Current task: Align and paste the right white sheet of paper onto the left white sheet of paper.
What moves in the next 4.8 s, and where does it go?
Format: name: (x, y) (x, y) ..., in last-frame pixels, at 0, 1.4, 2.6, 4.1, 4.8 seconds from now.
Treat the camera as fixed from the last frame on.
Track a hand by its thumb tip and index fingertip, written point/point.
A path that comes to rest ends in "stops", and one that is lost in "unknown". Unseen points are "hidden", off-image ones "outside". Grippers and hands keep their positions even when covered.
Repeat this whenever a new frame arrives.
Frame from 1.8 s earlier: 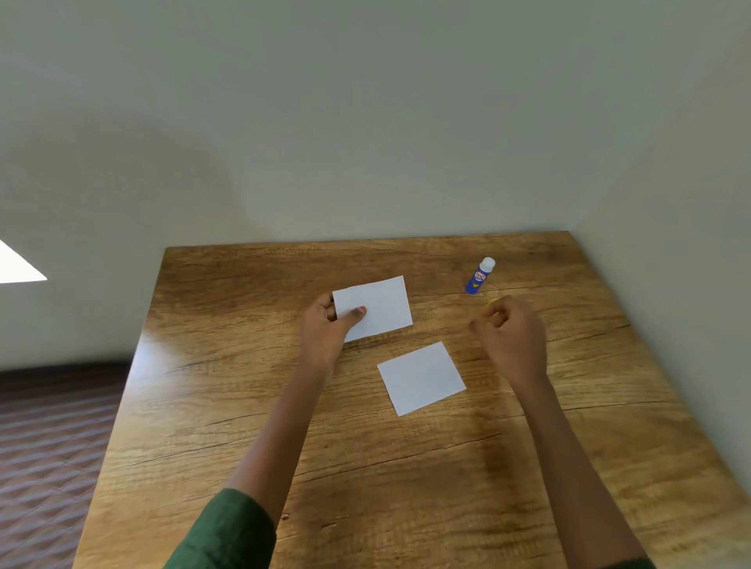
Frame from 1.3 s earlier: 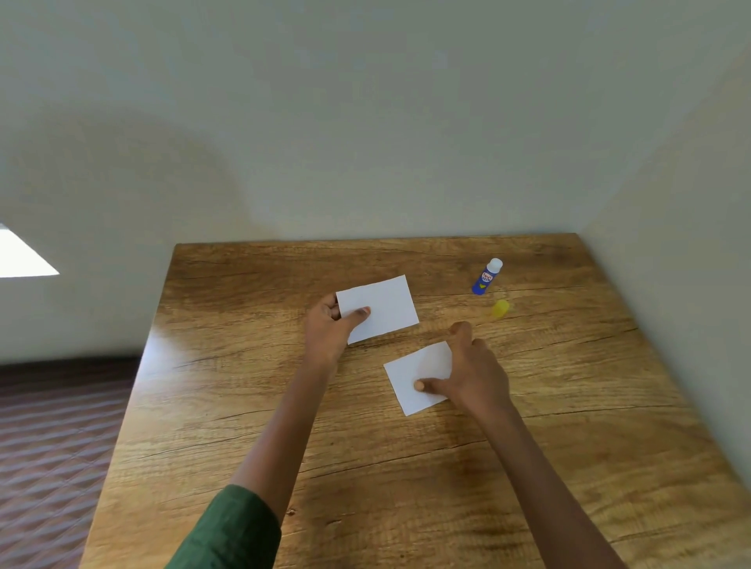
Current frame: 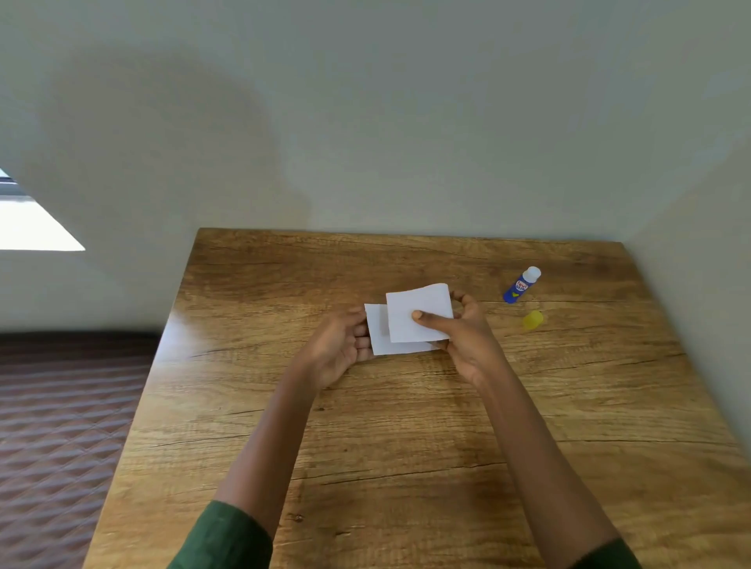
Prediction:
white sheet of paper: (419, 312) (403, 325) (404, 324) (409, 328) (409, 329)
left hand: (365, 313)/(389, 312) (371, 326)/(391, 313) stops
right hand: (412, 314)/(436, 291) (394, 327)/(427, 295) (396, 320)/(433, 290) (438, 312)/(446, 303) (438, 309)/(441, 306)

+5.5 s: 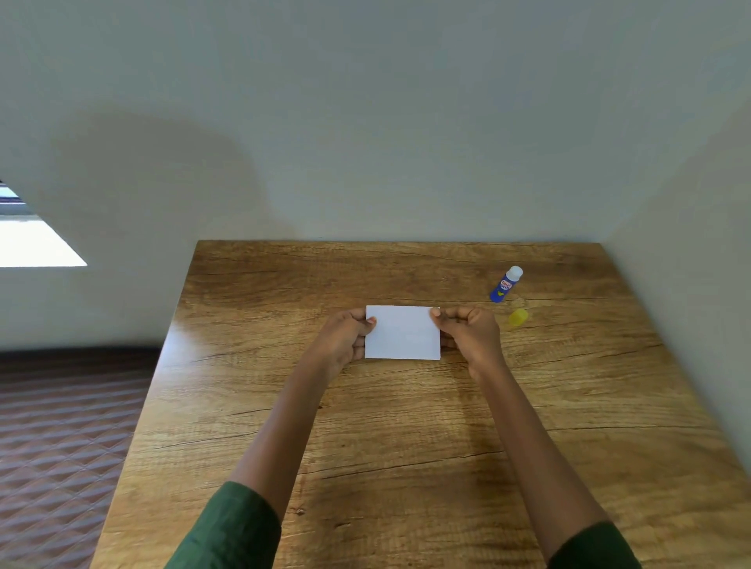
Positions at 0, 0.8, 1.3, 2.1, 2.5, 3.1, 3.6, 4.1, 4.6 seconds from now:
white sheet of paper: (402, 332) (407, 322) (407, 321) (417, 336) (419, 343) (421, 339) (422, 345) (420, 337) (418, 340)
left hand: (374, 323)/(387, 319) (383, 336)/(385, 321) (383, 334)/(382, 320) (403, 328)/(397, 315) (399, 311)/(403, 313) (399, 317)/(397, 323) (427, 319)/(422, 312) (432, 302)/(429, 310) (434, 298)/(430, 303)
right hand: (431, 311)/(432, 315) (431, 334)/(433, 331) (425, 343)/(432, 329) (410, 309)/(414, 304) (415, 309)/(416, 307) (439, 301)/(442, 286) (430, 310)/(432, 287) (441, 316)/(449, 280) (454, 331)/(464, 295)

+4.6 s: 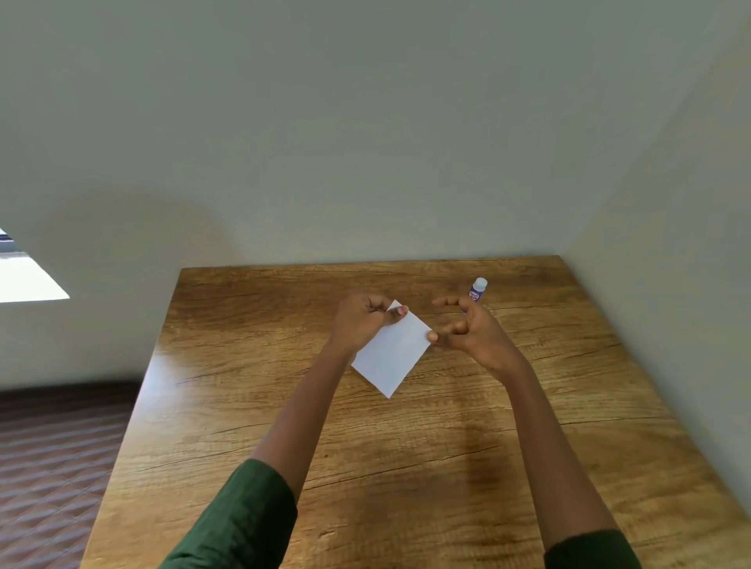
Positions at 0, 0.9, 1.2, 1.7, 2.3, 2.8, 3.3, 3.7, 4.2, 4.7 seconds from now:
white sheet of paper: (393, 350) (456, 323) (460, 321) (452, 323) (459, 329) (456, 329) (460, 357) (464, 348) (462, 354) (440, 337)
left hand: (405, 309)/(403, 315) (456, 341)/(433, 325) (460, 344)/(453, 335) (452, 344)/(435, 332) (429, 350)/(441, 344) (427, 343)/(424, 332) (428, 349)/(433, 345) (420, 365)/(426, 360) (438, 343)/(434, 351) (410, 334)/(409, 340)
right hand: (425, 338)/(433, 305) (459, 340)/(473, 323) (463, 335)/(478, 322) (479, 336)/(502, 319) (478, 341)/(482, 334) (480, 337)/(490, 324) (426, 333)/(439, 332) (433, 321)/(447, 327) (429, 330)/(462, 335) (484, 302)/(474, 318)

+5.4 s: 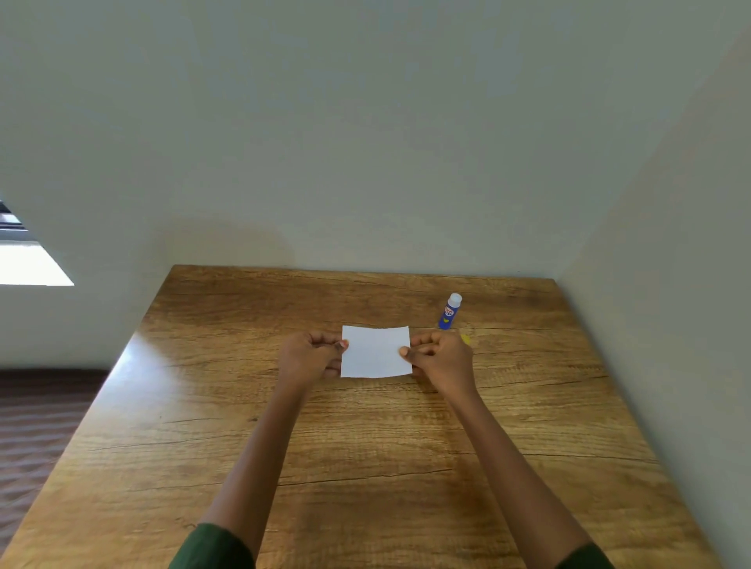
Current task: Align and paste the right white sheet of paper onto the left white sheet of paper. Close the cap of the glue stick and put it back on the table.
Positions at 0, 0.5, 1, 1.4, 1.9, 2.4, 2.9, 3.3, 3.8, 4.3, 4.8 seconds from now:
blue glue stick: (449, 311) (449, 311) (449, 311) (449, 311) (444, 298) (409, 321) (398, 329) (397, 321) (401, 319) (407, 322) (409, 323)
left hand: (343, 346)/(345, 344) (345, 339)/(340, 339) (349, 342)/(338, 334) (351, 334)/(339, 328) (335, 325)/(348, 330) (407, 327)/(403, 317) (399, 320)/(412, 315) (393, 314)/(407, 311) (395, 308)/(410, 307) (402, 310)/(414, 308) (404, 313)/(415, 311)
right hand: (401, 350)/(411, 346) (397, 345)/(407, 343) (405, 338)/(412, 337) (456, 319)/(464, 314) (440, 308)/(441, 306) (412, 328)/(404, 319) (404, 337)/(392, 339) (394, 347)/(392, 350) (399, 341)/(391, 341) (393, 342)/(402, 343) (397, 344)/(408, 345)

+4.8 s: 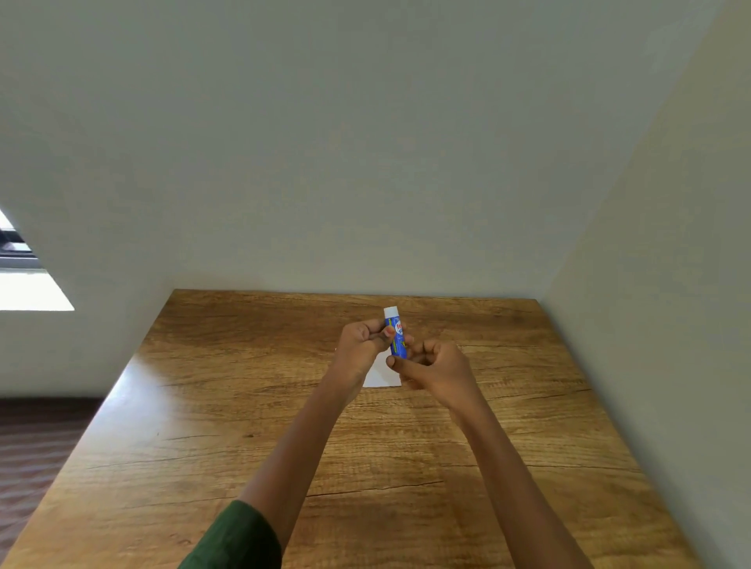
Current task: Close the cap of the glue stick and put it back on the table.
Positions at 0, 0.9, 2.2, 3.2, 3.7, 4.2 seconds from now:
right hand: (388, 358)/(398, 359) (393, 353)/(382, 356) (398, 334)/(376, 346) (388, 347)/(387, 346) (384, 346)/(403, 349) (390, 357)/(408, 359)

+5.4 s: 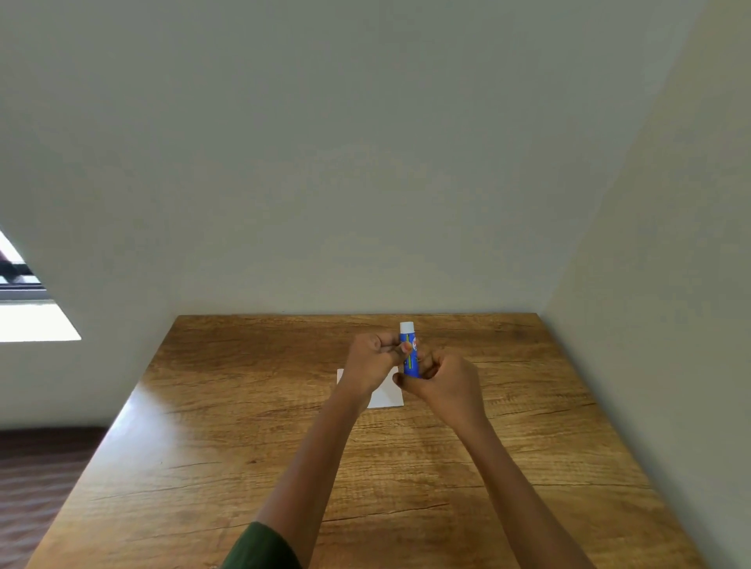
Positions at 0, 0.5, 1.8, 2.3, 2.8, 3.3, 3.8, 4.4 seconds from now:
blue glue stick: (410, 350) (403, 347) (402, 349) (399, 355) (403, 382) (403, 385) (406, 382) (414, 371)
yellow glue stick cap: hidden hidden hidden hidden (452, 375) (404, 353) (405, 350) (418, 348)
left hand: (409, 345)/(414, 343) (404, 345)/(410, 343) (402, 347)/(413, 345) (399, 349)/(408, 348) (405, 376)/(408, 371) (406, 381)/(410, 375) (409, 375)/(408, 368) (412, 374)/(402, 350)
right hand: (393, 376)/(408, 374) (394, 371)/(398, 373) (392, 377)/(409, 379) (405, 371)/(410, 370) (446, 379)/(443, 369) (402, 349)/(401, 342) (395, 355)/(399, 343) (403, 355)/(414, 357)

